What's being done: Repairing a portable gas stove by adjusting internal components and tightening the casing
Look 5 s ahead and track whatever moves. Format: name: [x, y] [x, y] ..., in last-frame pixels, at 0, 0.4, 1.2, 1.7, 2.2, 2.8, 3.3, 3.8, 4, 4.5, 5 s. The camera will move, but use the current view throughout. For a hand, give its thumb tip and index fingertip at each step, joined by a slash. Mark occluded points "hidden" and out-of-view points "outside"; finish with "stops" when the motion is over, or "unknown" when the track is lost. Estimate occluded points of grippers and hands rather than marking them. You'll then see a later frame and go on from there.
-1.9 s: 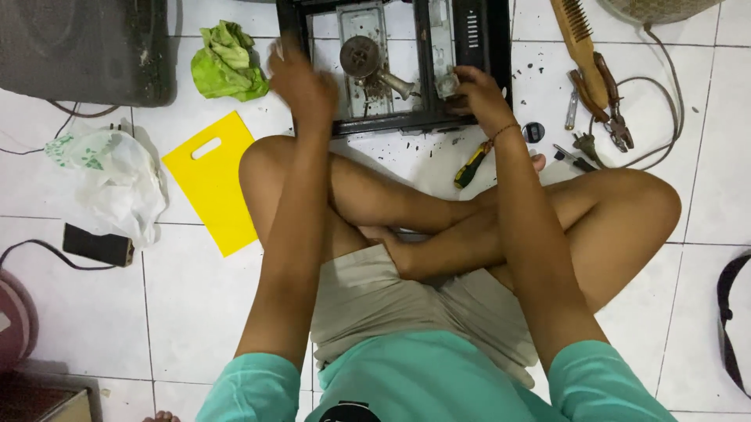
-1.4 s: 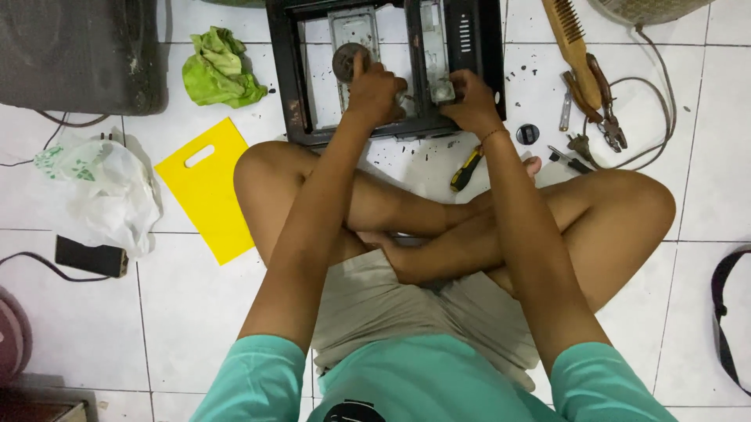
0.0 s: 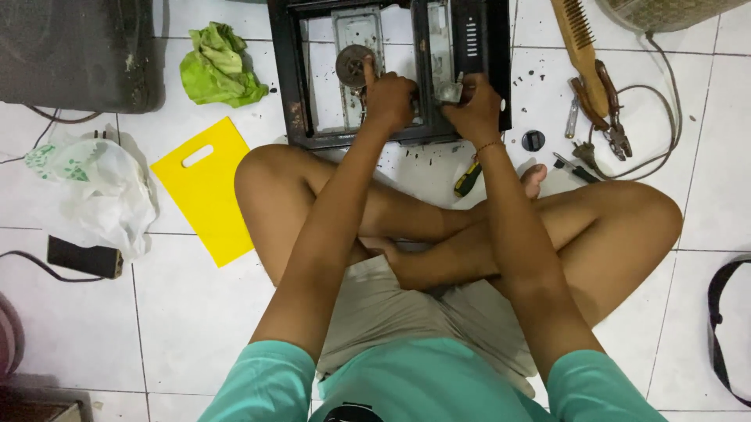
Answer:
silver metal gas valve: [448, 93] [445, 93] [441, 101] [440, 109] [445, 109] [442, 106] [445, 100] [444, 114] stops
left hand: [400, 105]/[411, 101] [389, 107]/[402, 103] [414, 155]/[391, 137] [403, 156]/[407, 97] [385, 145]/[400, 106] [406, 165]/[399, 127] [404, 167]/[410, 122] [402, 163]/[402, 118] [407, 165]/[407, 104] [410, 144]/[404, 108] [403, 103]/[401, 111]
right hand: [447, 107]/[463, 83] [451, 105]/[450, 72] [442, 116]/[444, 85] [444, 126]/[445, 85] [449, 125]/[443, 90] [444, 118]/[444, 91] [441, 112]/[451, 84] [440, 131]/[453, 103] [436, 134]/[448, 104] [440, 115]/[447, 103] [438, 116]/[445, 101]

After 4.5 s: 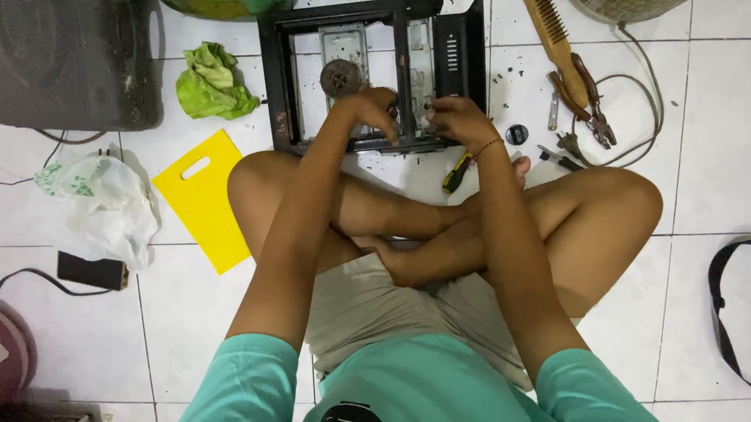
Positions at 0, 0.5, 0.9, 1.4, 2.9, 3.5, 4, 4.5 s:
left hand: [397, 145]/[390, 111] [390, 106]/[389, 114] [383, 110]/[385, 103] [382, 131]/[385, 117] [396, 111]/[392, 113] [401, 159]/[389, 124] [403, 154]/[397, 121] [405, 153]/[399, 131]
right hand: [425, 116]/[433, 104] [423, 117]/[430, 102] [430, 119]/[427, 105] [423, 120]/[426, 106] [422, 105]/[436, 92] [421, 109]/[436, 93] [421, 102]/[435, 93] [417, 103]/[433, 104]

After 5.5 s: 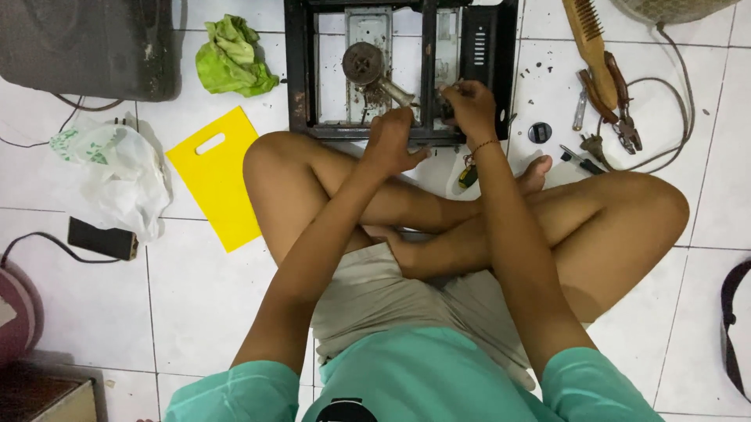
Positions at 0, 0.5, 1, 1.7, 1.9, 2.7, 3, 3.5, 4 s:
silver metal gas valve: [446, 101] [451, 95] [444, 97] [444, 97] [444, 97] [444, 97] [444, 97] [444, 92] [454, 86]
left hand: [425, 152]/[411, 127] [416, 154]/[405, 128] [403, 160]/[401, 138] [403, 153]/[397, 146] [403, 154]/[397, 146] [400, 154]/[397, 133] [404, 143]/[399, 135] [400, 151]/[406, 133] [400, 152]/[411, 125]
right hand: [441, 87]/[451, 90] [448, 91]/[452, 98] [431, 119]/[445, 148] [416, 153]/[435, 124] [418, 154]/[438, 138] [420, 147]/[439, 143] [420, 144]/[440, 141] [445, 114]/[450, 58] [456, 102]/[461, 68]

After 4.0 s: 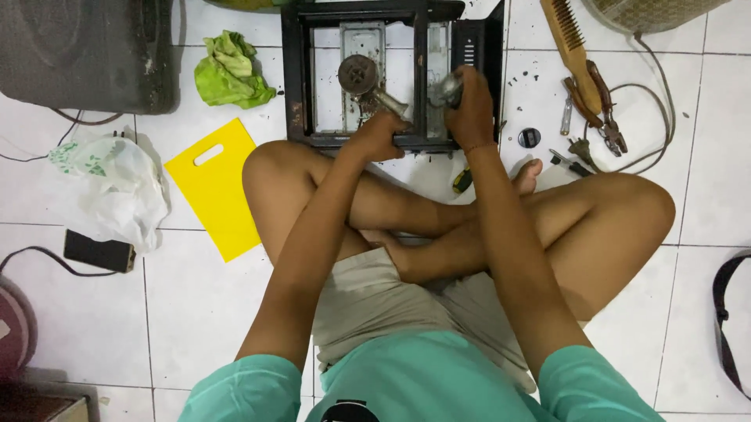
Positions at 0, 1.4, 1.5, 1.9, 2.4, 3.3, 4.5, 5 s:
silver metal gas valve: [448, 90] [454, 92] [454, 90] [456, 89] [450, 95] [443, 96] [438, 105] [438, 102]
left hand: [397, 156]/[407, 130] [414, 153]/[411, 109] [414, 153]/[410, 107] [417, 155]/[412, 109] [406, 103]/[408, 110] [400, 94]/[398, 98] [397, 123]/[394, 116] [398, 119]/[402, 118]
right hand: [450, 106]/[455, 74] [451, 106]/[458, 76] [452, 107]/[458, 76] [453, 108]/[457, 76] [449, 106]/[453, 76] [437, 107]/[443, 78] [438, 122]/[429, 86] [433, 119]/[432, 90]

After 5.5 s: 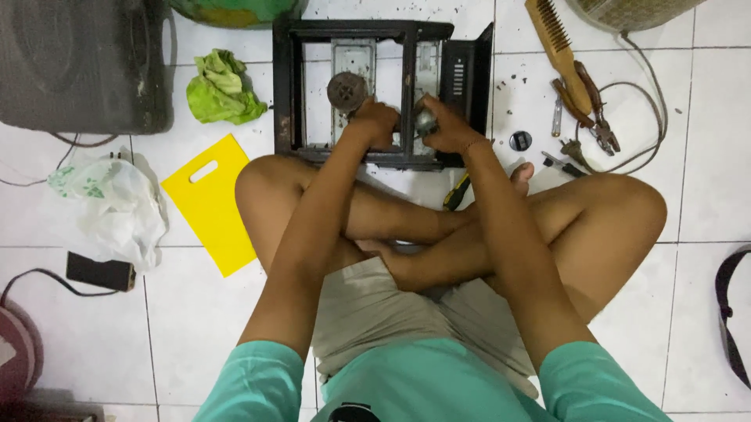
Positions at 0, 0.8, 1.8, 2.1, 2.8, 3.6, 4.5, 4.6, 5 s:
silver metal gas valve: [426, 121] [427, 127] [434, 130] [432, 133] [426, 130] [427, 133] [421, 139] [421, 139] [426, 135]
left hand: [387, 139]/[385, 136] [384, 134]/[386, 128] [393, 164]/[385, 146] [392, 163]/[387, 152] [376, 120]/[375, 121] [395, 106]/[384, 111] [389, 118]/[374, 113] [393, 117]/[379, 113] [394, 115]/[380, 111]
right hand: [423, 132]/[417, 107] [417, 141]/[421, 117] [424, 132]/[442, 116] [420, 124]/[436, 121] [419, 137]/[432, 122] [414, 140]/[429, 122] [414, 151]/[429, 130] [409, 143]/[426, 130] [417, 131]/[435, 123]

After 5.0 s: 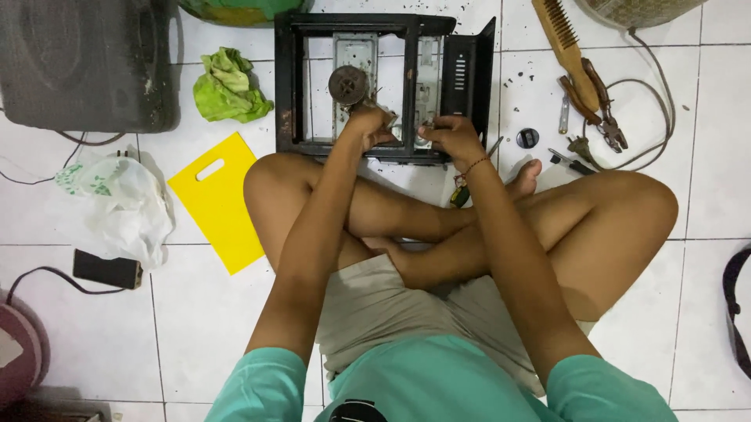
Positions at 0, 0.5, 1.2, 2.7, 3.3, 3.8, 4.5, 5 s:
black portable gas stove: [384, 88] [381, 83] [379, 79] [391, 70] [378, 93] [364, 60] [364, 61] [348, 64]
left hand: [393, 114]/[380, 110] [393, 106]/[382, 105] [393, 105]/[395, 105] [402, 108]/[383, 85] [399, 100]/[380, 78] [401, 82]/[419, 15] [425, 80]/[435, 4] [400, 77]/[413, 9]
right hand: [417, 130]/[435, 122] [470, 94]/[480, 95] [483, 110]/[480, 96] [525, 86]/[475, 96] [476, 110]/[534, 47] [456, 65]/[492, 21] [533, 56]/[570, 13] [531, 88]/[521, 83]

